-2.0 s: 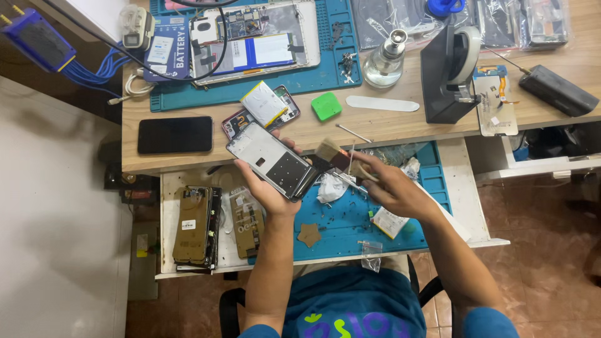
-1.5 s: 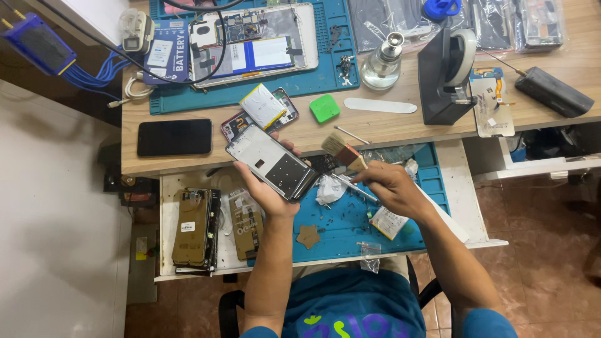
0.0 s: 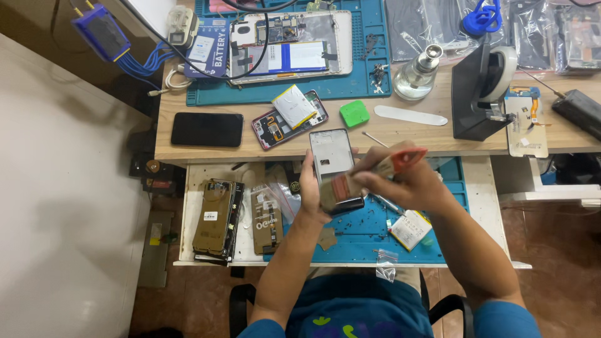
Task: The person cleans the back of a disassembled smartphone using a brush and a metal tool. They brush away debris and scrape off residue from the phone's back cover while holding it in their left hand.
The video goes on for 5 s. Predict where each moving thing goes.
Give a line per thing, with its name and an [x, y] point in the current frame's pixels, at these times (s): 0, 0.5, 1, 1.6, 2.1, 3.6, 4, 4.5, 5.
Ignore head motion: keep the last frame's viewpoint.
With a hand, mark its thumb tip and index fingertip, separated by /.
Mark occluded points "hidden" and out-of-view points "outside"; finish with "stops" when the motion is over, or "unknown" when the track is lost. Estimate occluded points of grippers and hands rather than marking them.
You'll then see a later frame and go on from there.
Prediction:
silver and black phone frame: [335, 167] [338, 173] [342, 179] [345, 178] [345, 176] [332, 167] [337, 170] [340, 171] [344, 173]
paintbrush with red-tipped handle: [371, 174] [368, 138] [357, 146] [372, 121] [381, 134] [418, 152] [407, 144] [421, 148] [414, 136]
left hand: [312, 153]/[352, 151] [314, 155]/[355, 160] [317, 156]/[363, 163] [324, 158]/[371, 165] [320, 159]/[368, 165] [309, 149]/[351, 144] [318, 156]/[351, 152] [318, 152]/[358, 150] [321, 154]/[362, 160]
right hand: [351, 182]/[344, 181] [349, 145]/[345, 135] [343, 152]/[337, 149] [351, 125]/[352, 120] [354, 141]/[353, 137] [378, 158]/[377, 166] [369, 152]/[370, 157] [385, 155]/[383, 163] [376, 148]/[378, 147]

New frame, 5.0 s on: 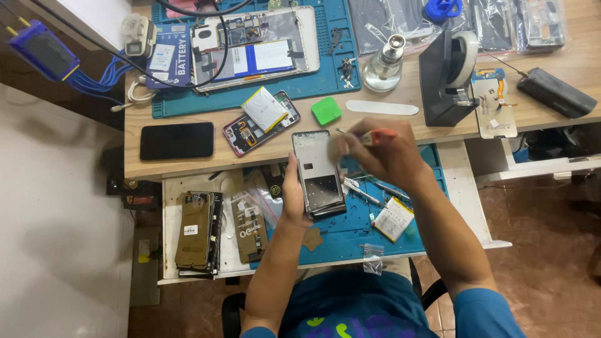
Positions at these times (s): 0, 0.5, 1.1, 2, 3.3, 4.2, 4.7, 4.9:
silver and black phone frame: [318, 174] [309, 172] [299, 170] [305, 170] [318, 174] [321, 174] [326, 175] [328, 177]
paintbrush with red-tipped handle: [362, 141] [377, 199] [355, 216] stops
slim silver metal scraping tool: [363, 194] [363, 194] [363, 194] [380, 188] [354, 191] [355, 194] [372, 178] [372, 173]
left hand: [294, 156]/[336, 159] [282, 158]/[329, 153] [272, 158]/[317, 149] [277, 162]/[323, 151] [301, 166]/[333, 154] [302, 164]/[335, 154] [306, 160]/[343, 159] [307, 161]/[344, 158]
right hand: [345, 146]/[348, 144] [356, 195]/[376, 207] [378, 182]/[371, 168] [355, 190]/[354, 182] [337, 181]/[338, 177] [340, 184]/[341, 181] [353, 169]/[349, 169] [349, 163]/[349, 163]

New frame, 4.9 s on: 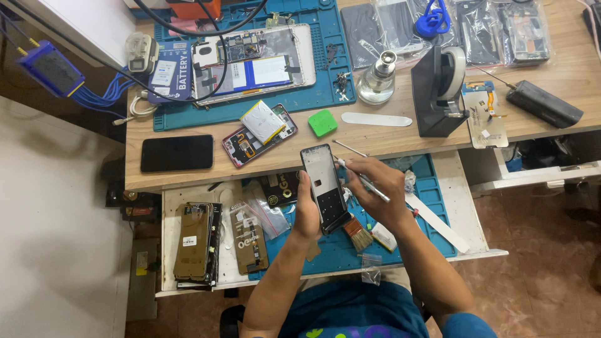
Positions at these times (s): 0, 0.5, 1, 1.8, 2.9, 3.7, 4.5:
slim silver metal scraping tool: [366, 183] [359, 198] [356, 198] [358, 193] [355, 211] [354, 209] [358, 223]
left hand: [304, 172]/[340, 168] [306, 175]/[341, 168] [306, 174]/[341, 168] [305, 174]/[340, 165] [299, 175]/[329, 164] stops
right hand: [345, 173]/[345, 173] [345, 191]/[343, 188] [344, 188]/[343, 185] [346, 186]/[343, 184] [344, 205]/[339, 197] [343, 203]/[340, 194] [345, 213]/[342, 207]

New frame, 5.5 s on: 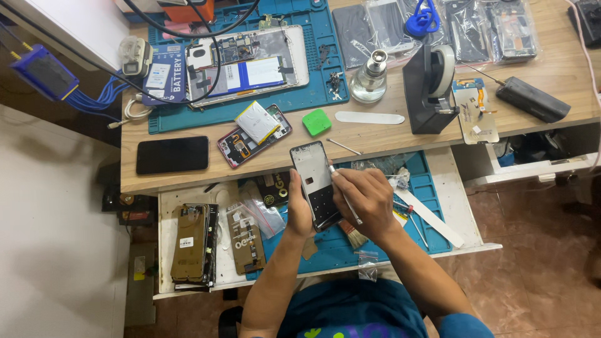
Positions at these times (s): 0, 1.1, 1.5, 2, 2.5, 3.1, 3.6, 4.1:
slim silver metal scraping tool: [347, 196] [347, 196] [344, 188] [344, 186] [348, 186] [356, 180] [368, 176] [362, 185]
left hand: [294, 172]/[330, 163] [300, 174]/[330, 164] [302, 172]/[329, 161] [298, 171]/[325, 160] [301, 172]/[329, 162] [295, 177]/[319, 168] [297, 176]/[335, 171] [295, 172]/[333, 167]
right hand: [334, 189]/[331, 181] [333, 187]/[332, 181] [332, 178]/[330, 172] [333, 179]/[333, 174] [335, 175]/[333, 170] [340, 170]/[336, 168] [347, 168]/[341, 166] [342, 179]/[339, 179]

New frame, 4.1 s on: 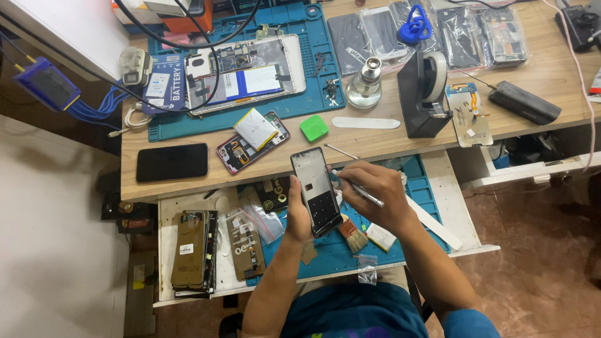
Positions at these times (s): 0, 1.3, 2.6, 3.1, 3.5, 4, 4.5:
silver and black phone frame: [316, 190] [298, 185] stops
slim silver metal scraping tool: [359, 190] [350, 225] [346, 221] [351, 228] [352, 227] [345, 224] [349, 231]
left hand: [293, 178]/[331, 172] [269, 179]/[308, 163] [278, 183]/[308, 168] [272, 181]/[309, 165] [277, 183]/[314, 167] [274, 184]/[308, 167] [271, 184]/[311, 167]
right hand: [340, 183]/[337, 184] [338, 219]/[333, 214] [331, 213]/[328, 207] [337, 218]/[332, 212] [337, 216]/[332, 211] [331, 215]/[328, 211] [335, 220]/[330, 214]

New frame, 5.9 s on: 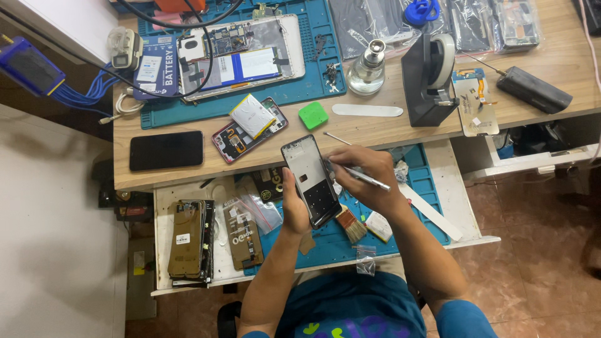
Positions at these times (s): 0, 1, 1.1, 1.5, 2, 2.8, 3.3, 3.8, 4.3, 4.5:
silver and black phone frame: [311, 180] [309, 179] [306, 178] [300, 175] [297, 176] [312, 179] [314, 180] [320, 182] [287, 173] [280, 174]
slim silver metal scraping tool: [361, 176] [371, 202] [371, 206] [369, 212] [370, 216] [349, 192] [364, 195] [337, 186] [377, 167] [364, 179]
left hand: [290, 170]/[322, 158] [288, 171]/[318, 156] [286, 171]/[316, 156] [278, 171]/[307, 152] [268, 173]/[310, 155] [290, 168]/[317, 153] [291, 167]/[322, 157] [296, 171]/[326, 166] [262, 169]/[303, 154] [256, 168]/[296, 152]
right hand: [333, 168]/[328, 167] [343, 194]/[341, 194] [343, 198]/[341, 198] [342, 203]/[340, 205] [343, 206]/[340, 207] [331, 176]/[326, 176] [333, 180]/[334, 181] [315, 184]/[316, 180] [372, 189]/[380, 188] [377, 200]/[381, 200]

